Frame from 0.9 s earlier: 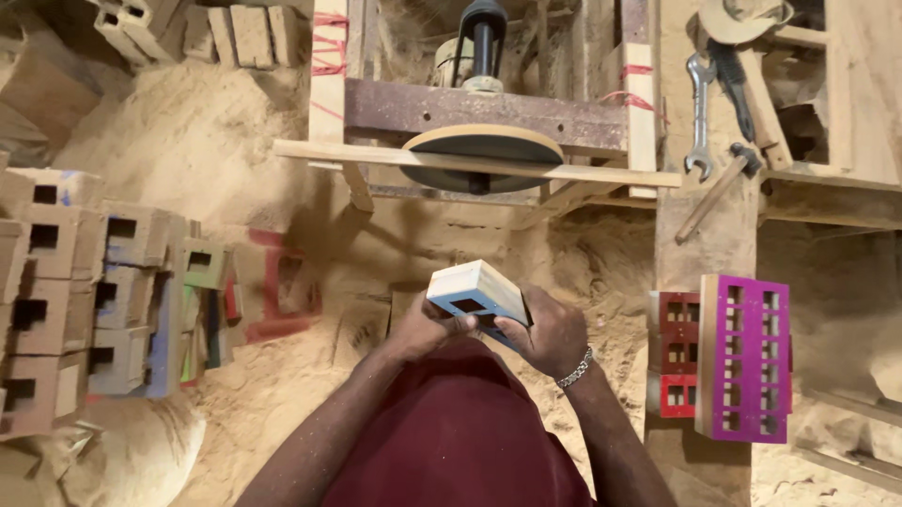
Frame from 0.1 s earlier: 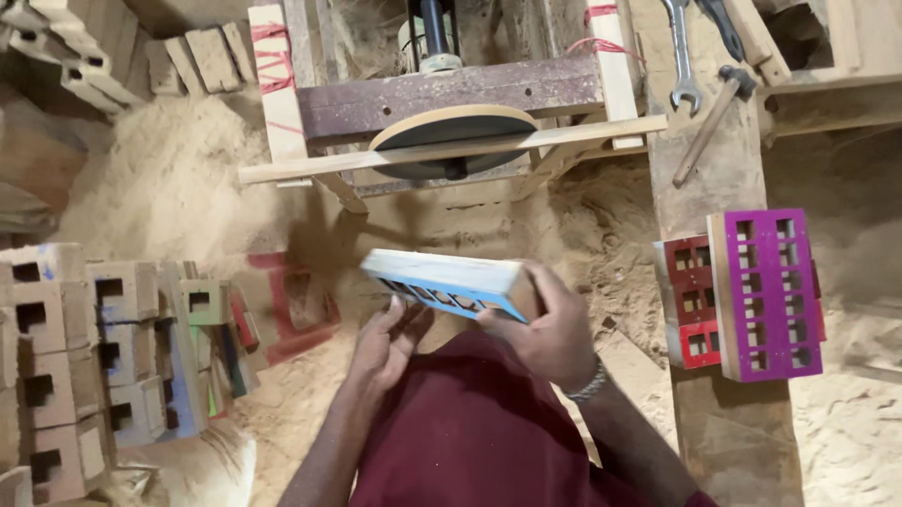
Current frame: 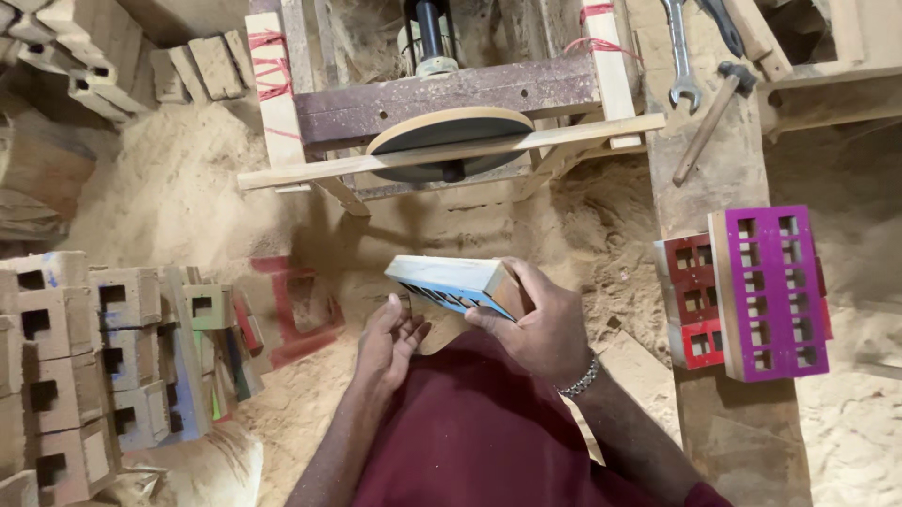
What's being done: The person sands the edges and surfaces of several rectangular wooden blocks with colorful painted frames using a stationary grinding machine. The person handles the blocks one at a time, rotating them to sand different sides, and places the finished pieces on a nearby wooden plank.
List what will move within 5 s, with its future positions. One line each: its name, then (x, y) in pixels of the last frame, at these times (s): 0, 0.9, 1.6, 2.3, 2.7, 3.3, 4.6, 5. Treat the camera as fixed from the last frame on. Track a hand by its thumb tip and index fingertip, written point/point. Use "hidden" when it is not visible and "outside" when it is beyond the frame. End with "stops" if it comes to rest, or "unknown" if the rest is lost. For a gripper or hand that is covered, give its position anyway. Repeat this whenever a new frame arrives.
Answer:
light blue faced wooden block: (455, 286) (441, 241) (389, 164) (478, 145) (535, 135) (645, 151) (672, 307) (701, 288)
left hand: (390, 296)/(406, 295) (399, 265)/(412, 257) (361, 160)/(372, 170) (452, 144)/(462, 164) (513, 125)/(519, 142) (605, 187)/(603, 171) (664, 445)/(705, 418) (661, 395)/(704, 389)
right hand: (470, 315)/(498, 264) (558, 245)/(526, 233) (481, 141)/(467, 156) (576, 130)/(553, 147) (634, 114)/(612, 126) (785, 186)/(754, 165) (623, 262)/(661, 251) (676, 410)/(698, 420)

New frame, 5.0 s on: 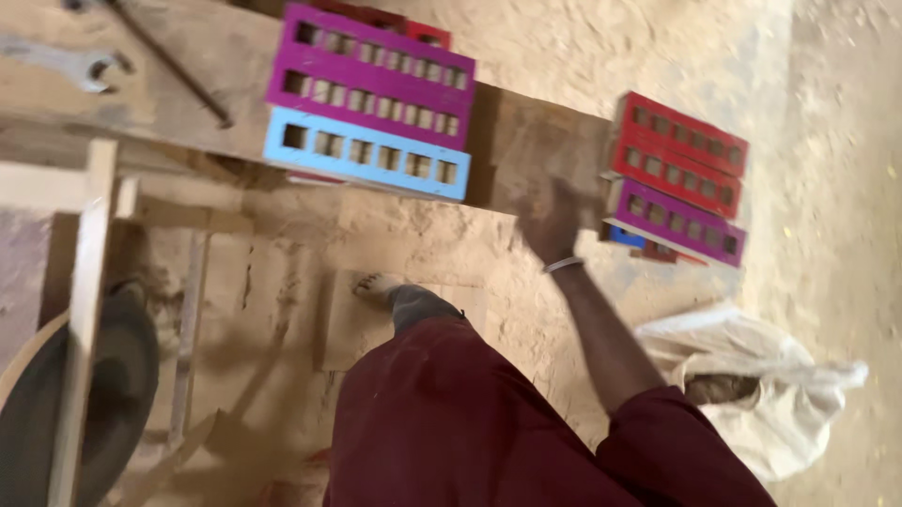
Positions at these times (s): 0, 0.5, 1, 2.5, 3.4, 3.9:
bunch of red and purple faced wooden blocks: (678, 180) (678, 180) (665, 181) (322, 411) outside outside
left hand: outside/(432, 467) (336, 340)/(326, 345) (337, 349)/(322, 348) (362, 363)/(351, 361) (437, 438)/(443, 426) (407, 441)/(412, 431)
right hand: (517, 196)/(534, 176) (674, 204)/(689, 168) (651, 222)/(659, 183) (199, 453)/(119, 429) outside outside

